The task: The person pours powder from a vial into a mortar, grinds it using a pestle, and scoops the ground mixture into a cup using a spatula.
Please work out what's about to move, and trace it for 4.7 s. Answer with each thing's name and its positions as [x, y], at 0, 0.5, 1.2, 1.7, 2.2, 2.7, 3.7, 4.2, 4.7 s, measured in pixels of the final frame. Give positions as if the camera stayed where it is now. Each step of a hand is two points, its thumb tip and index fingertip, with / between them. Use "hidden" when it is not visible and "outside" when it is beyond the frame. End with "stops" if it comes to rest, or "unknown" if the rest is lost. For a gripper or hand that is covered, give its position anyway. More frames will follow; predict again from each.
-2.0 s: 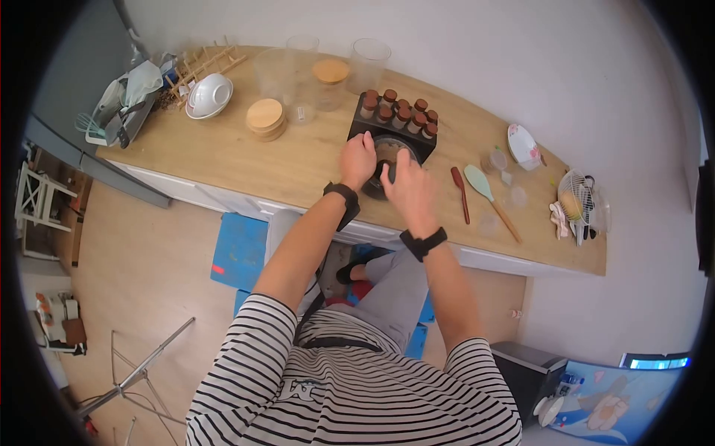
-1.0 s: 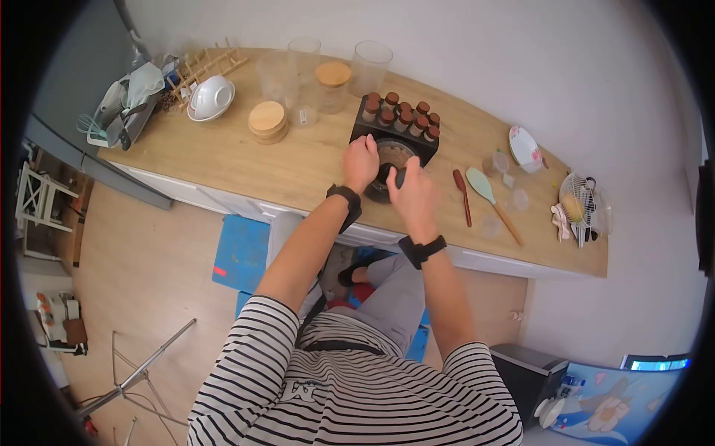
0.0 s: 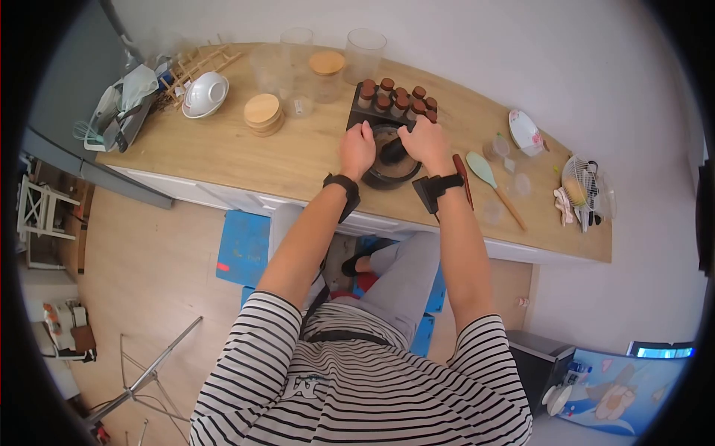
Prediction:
black stone pestle: [398, 147] [402, 142] [401, 141] [409, 133] [397, 139] [397, 142] [406, 158] [392, 159] [381, 145]
right hand: [403, 130]/[417, 127] [405, 130]/[421, 127] [403, 128]/[419, 125] [408, 124]/[423, 120] [397, 128]/[412, 122] [396, 134]/[413, 131] [404, 147]/[420, 145] [389, 153]/[404, 143] [378, 148]/[392, 135]

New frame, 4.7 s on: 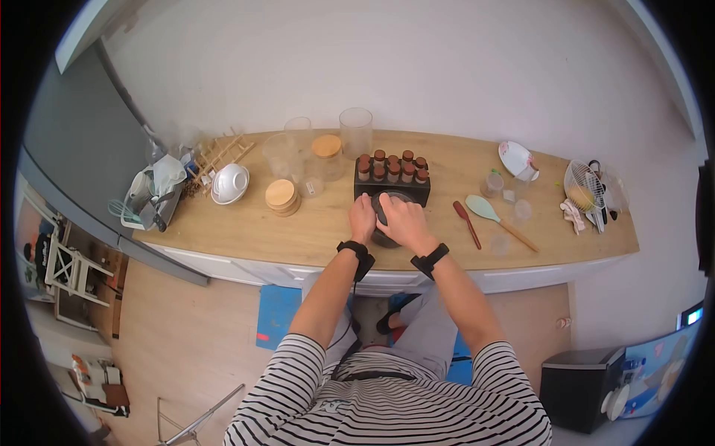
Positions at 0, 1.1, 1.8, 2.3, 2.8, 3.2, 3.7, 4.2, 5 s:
black stone pestle: [381, 210] [390, 214] [394, 204] [389, 200] [397, 211] [388, 202] [396, 211] [388, 201] [404, 221]
right hand: [379, 213]/[388, 199] [384, 215]/[392, 199] [392, 199]/[406, 193] [385, 198]/[399, 190] [396, 204]/[411, 200] [386, 196]/[399, 190] [394, 205]/[409, 198] [387, 194]/[402, 189] [402, 215]/[416, 205]

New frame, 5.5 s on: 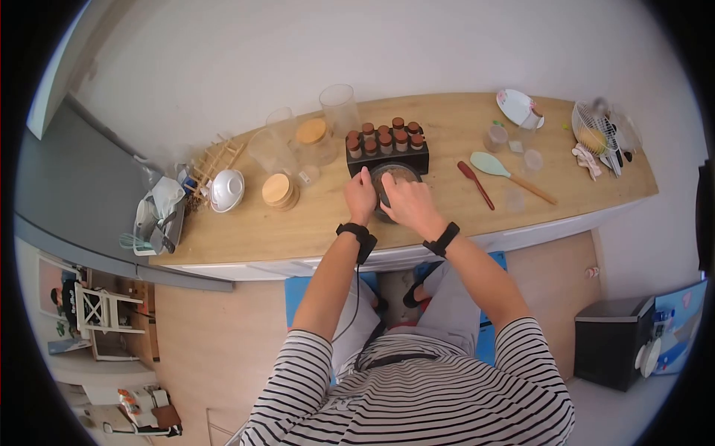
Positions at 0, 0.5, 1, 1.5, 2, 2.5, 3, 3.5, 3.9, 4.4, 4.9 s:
black stone pestle: [387, 196] [409, 185] [392, 185] [407, 180] [399, 168] [397, 187] [395, 180] [403, 182] [387, 181] [375, 176] [385, 177]
right hand: [383, 198]/[394, 178] [405, 179]/[418, 166] [387, 177]/[402, 168] [401, 172]/[414, 160] [393, 159]/[405, 147] [394, 182]/[405, 174] [394, 171]/[406, 162] [401, 172]/[413, 166] [383, 175]/[393, 164] [367, 171]/[380, 157] [381, 164]/[396, 154]

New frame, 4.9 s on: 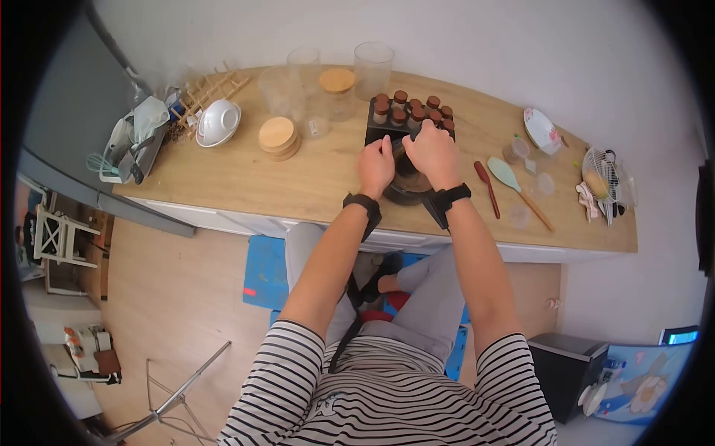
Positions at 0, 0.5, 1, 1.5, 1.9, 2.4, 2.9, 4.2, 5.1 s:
black stone pestle: [409, 154] [413, 155] [419, 159] [439, 151] [421, 165] [419, 171] [422, 166] [405, 155] [417, 151]
right hand: [409, 139]/[427, 133] [412, 145]/[430, 140] [416, 148]/[431, 142] [441, 137]/[453, 137] [421, 156]/[436, 149] [418, 163]/[434, 156] [420, 161]/[436, 150] [403, 154]/[417, 142] [414, 143]/[431, 137]

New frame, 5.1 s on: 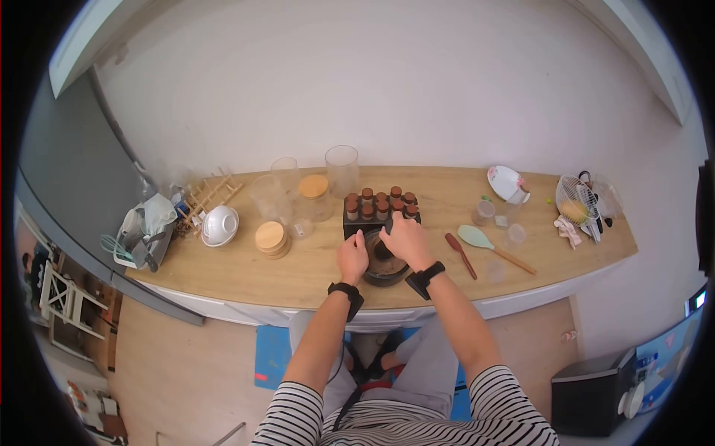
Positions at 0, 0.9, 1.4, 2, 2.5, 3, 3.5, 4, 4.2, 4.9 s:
black stone pestle: [385, 239] [386, 252] [381, 255] [385, 249] [387, 250] [386, 252] [381, 263] [379, 258] [388, 243] [375, 249]
right hand: [382, 232]/[396, 224] [384, 247]/[395, 237] [377, 252]/[388, 238] [382, 244]/[395, 234] [383, 244]/[395, 236] [381, 247]/[393, 237] [376, 257]/[388, 247] [375, 252]/[387, 241] [383, 236]/[397, 229] [374, 251]/[384, 237]

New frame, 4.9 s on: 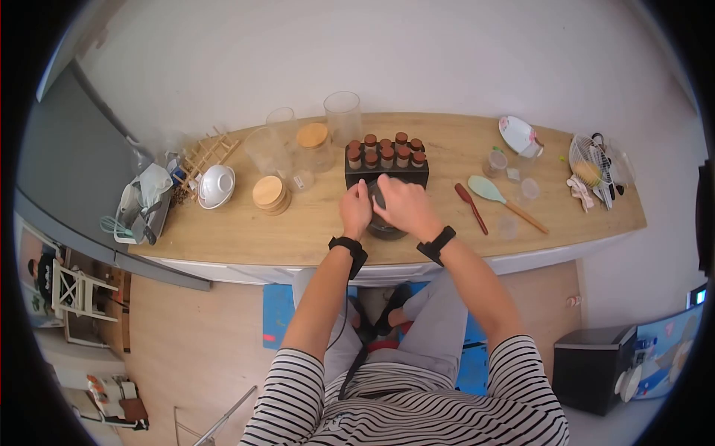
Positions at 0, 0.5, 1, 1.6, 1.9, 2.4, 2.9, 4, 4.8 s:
black stone pestle: [380, 200] [382, 190] [379, 188] [383, 185] [385, 210] [391, 197] [379, 194] [393, 191] [392, 206]
right hand: [379, 202]/[389, 187] [380, 183]/[396, 176] [372, 182]/[386, 172] [379, 179]/[394, 170] [379, 209]/[386, 193] [383, 200]/[394, 186] [375, 191]/[389, 179] [390, 185]/[403, 177] [389, 196]/[398, 194]

